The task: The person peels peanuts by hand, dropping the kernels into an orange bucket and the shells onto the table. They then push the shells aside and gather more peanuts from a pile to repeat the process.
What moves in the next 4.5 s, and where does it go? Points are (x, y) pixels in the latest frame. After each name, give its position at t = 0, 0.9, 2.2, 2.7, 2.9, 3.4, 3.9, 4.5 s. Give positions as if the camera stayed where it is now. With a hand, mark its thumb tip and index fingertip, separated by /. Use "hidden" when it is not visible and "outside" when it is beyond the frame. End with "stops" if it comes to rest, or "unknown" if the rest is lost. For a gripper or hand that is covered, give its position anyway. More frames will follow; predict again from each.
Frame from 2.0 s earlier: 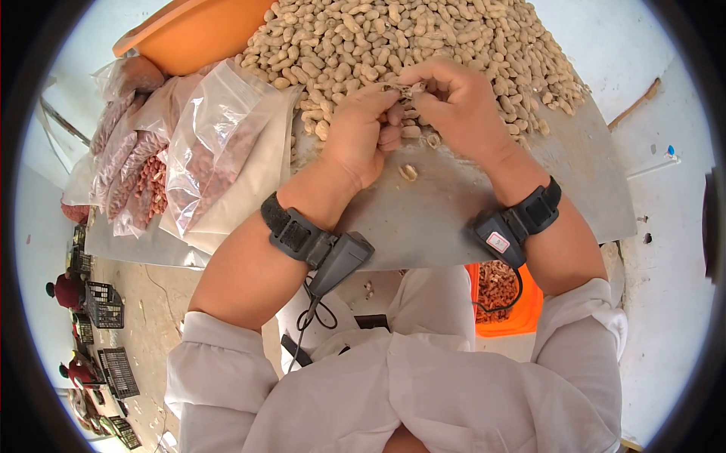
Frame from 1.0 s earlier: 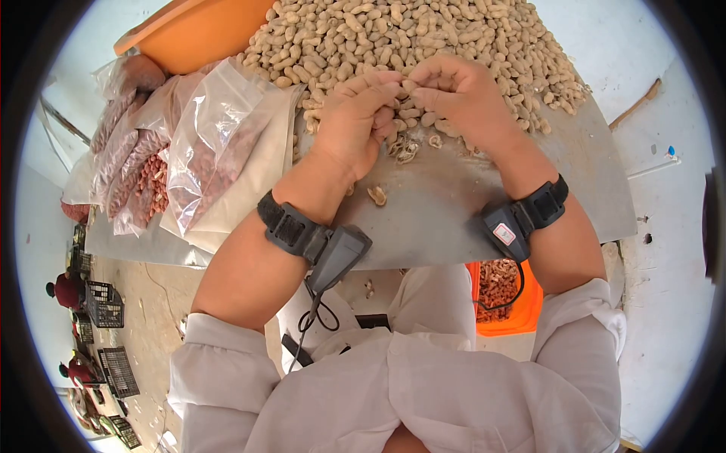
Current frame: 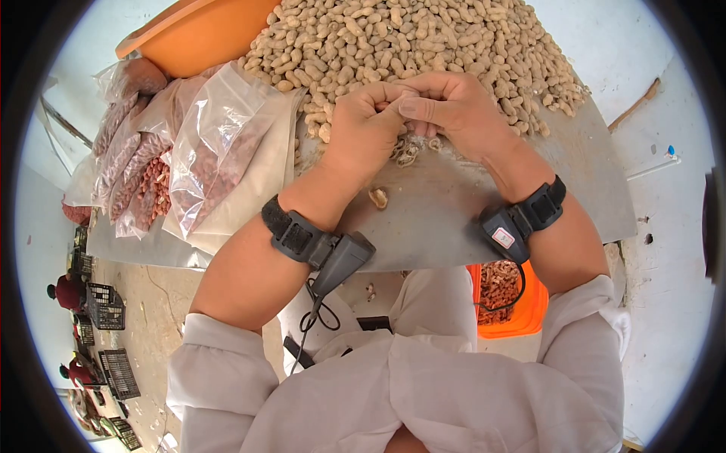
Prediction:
handful of red peanut kernels: hidden hidden (387, 116) (371, 111) (350, 102) (356, 101) (364, 99) (374, 97)
peanut pod: (406, 96) (416, 83) (409, 88) (413, 97) (403, 159) hidden hidden hidden
left hand: (415, 99)/(421, 104) (392, 78)/(413, 86) (383, 81)/(399, 95) (366, 71)/(384, 79) (346, 68)/(363, 69) (352, 71)/(370, 72) (395, 86)/(402, 84) (400, 90)/(405, 91)
right hand: (403, 105)/(397, 102) (413, 94)/(408, 77) (409, 106)/(398, 80) (412, 114)/(400, 91) (406, 145)/(398, 139) (405, 141)/(396, 137) (418, 91)/(416, 83) (412, 95)/(407, 91)

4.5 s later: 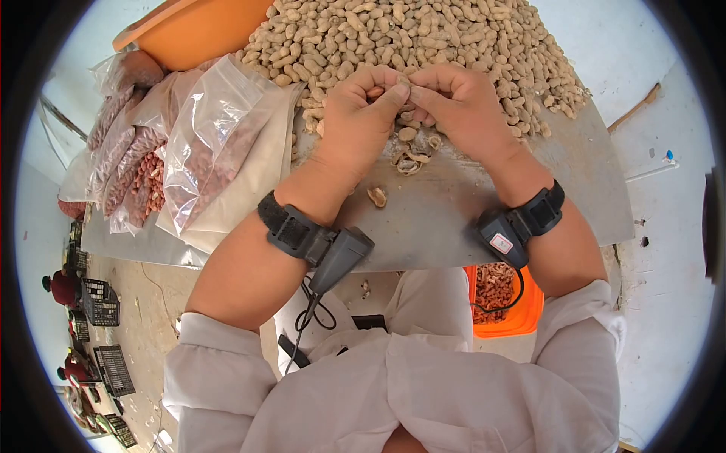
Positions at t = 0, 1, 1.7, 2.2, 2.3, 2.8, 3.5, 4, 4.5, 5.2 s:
handful of red peanut kernels: (375, 93) hidden (382, 106) (359, 100) (342, 96) (347, 97) (360, 95) (371, 93) (374, 96) (379, 101)
peanut pod: (406, 83) (410, 74) (401, 81) (393, 101) (413, 157) hidden hidden hidden hidden hidden
peanut pod: hidden hidden hidden hidden hidden (406, 135) (415, 75) (416, 74) (407, 76) (409, 90)
left hand: (403, 86)/(408, 88) (401, 81)/(408, 77) (379, 78)/(389, 86) (356, 71)/(370, 75) (342, 66)/(357, 68) (346, 67)/(364, 65) (391, 78)/(399, 75) (411, 86)/(410, 77) (411, 82)/(406, 67) (408, 95)/(412, 101)
right hand: (415, 92)/(409, 88) (421, 79)/(410, 83) (409, 88)/(406, 80) (412, 109)/(404, 98) (409, 135)/(404, 125) (416, 131)/(408, 124) (428, 80)/(418, 65) (428, 80)/(419, 62) (419, 84)/(415, 74) (410, 97)/(398, 81)

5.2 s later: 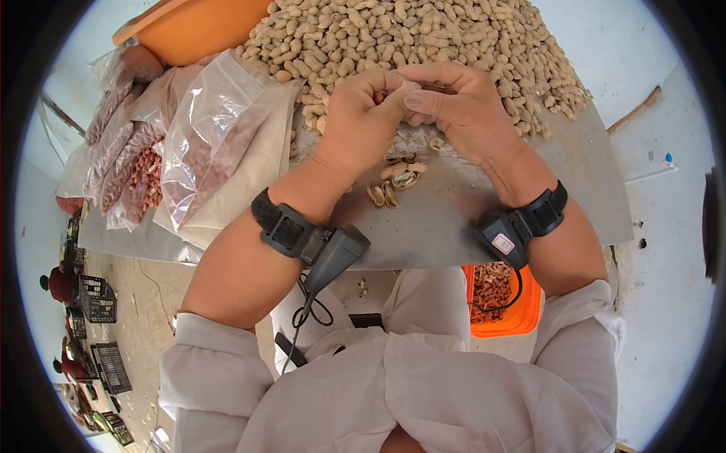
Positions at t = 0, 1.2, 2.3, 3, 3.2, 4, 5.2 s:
handful of red peanut kernels: (380, 97) hidden hidden hidden hidden (344, 91) hidden
left hand: (409, 92)/(413, 98) (409, 78)/(423, 93) (406, 76)/(419, 86) (404, 77)/(419, 88) (400, 79)/(414, 87) (335, 54)/(354, 60) (410, 81)/(413, 68)
right hand: (412, 94)/(400, 78) (417, 99)/(411, 80) (425, 85)/(419, 76) (436, 73)/(421, 79) (426, 82)/(415, 82) (404, 127)/(391, 122) (432, 74)/(419, 66)

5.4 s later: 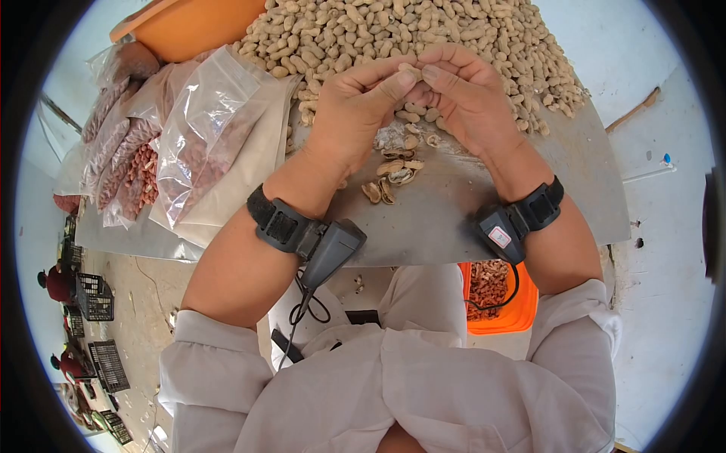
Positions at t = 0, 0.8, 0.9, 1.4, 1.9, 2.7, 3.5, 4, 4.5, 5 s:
handful of red peanut kernels: hidden hidden hidden (377, 89) (372, 87) (364, 84) (359, 86) (356, 88) hidden hidden
peanut pod: (411, 71) (412, 69) (414, 70) (414, 73) (411, 76) (407, 80) (399, 92) hidden hidden hidden
left hand: (408, 78)/(412, 65) (397, 72)/(412, 74) (400, 73)/(412, 81) (414, 78)/(415, 61) (413, 77)/(416, 67) (397, 69)/(404, 75) (355, 49)/(379, 61) (348, 48)/(376, 59) (396, 70)/(401, 67) (401, 72)/(407, 69)
right hand: (433, 68)/(422, 61) (420, 78)/(410, 61) (418, 76)/(405, 62) (416, 77)/(405, 75) (415, 79)/(404, 69) (412, 88)/(405, 72) (414, 100)/(402, 86) (419, 122)/(420, 115) (415, 87)/(423, 84) (415, 85)/(417, 78)

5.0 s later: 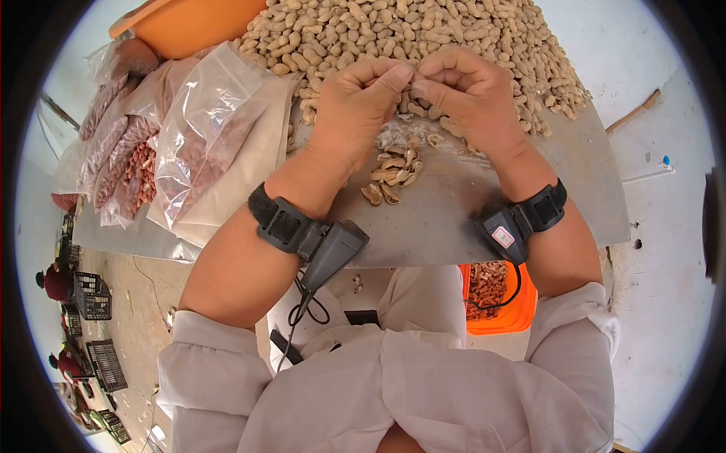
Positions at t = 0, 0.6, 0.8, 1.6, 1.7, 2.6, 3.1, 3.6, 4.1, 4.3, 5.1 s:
handful of red peanut kernels: hidden (370, 80) (370, 81) (375, 87) (376, 87) (379, 83) (387, 99) (382, 97) (349, 95) hidden hidden
peanut pod: (414, 75) (413, 73) (411, 72) (410, 75) (410, 75) (418, 77) (403, 68) (409, 68) (367, 159) (367, 159) hidden
left hand: (407, 71)/(412, 67) (409, 72)/(410, 67) (408, 72)/(408, 68) (407, 78)/(410, 81) (408, 79)/(410, 81) (409, 71)/(419, 69) (388, 65)/(404, 77) (380, 63)/(397, 72) (360, 58)/(365, 48) (368, 59)/(371, 53) (386, 62)/(397, 64)
right hand: (421, 85)/(422, 77) (422, 82)/(412, 69) (421, 80)/(412, 71) (419, 83)/(412, 85) (418, 84)/(413, 86) (430, 67)/(419, 79) (420, 74)/(414, 73) (421, 76)/(416, 67) (427, 76)/(426, 76) (436, 90)/(437, 71) (439, 88)/(434, 80)

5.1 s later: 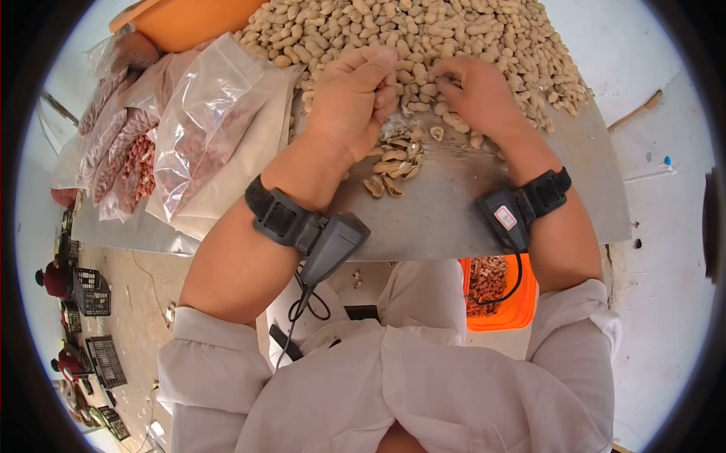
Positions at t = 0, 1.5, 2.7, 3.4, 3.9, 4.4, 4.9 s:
left hand: (390, 53)/(401, 56) (419, 69)/(428, 73) (392, 54)/(402, 60) unknown
right hand: (443, 82)/(437, 73) (430, 84)/(419, 75) (439, 63)/(428, 49) unknown

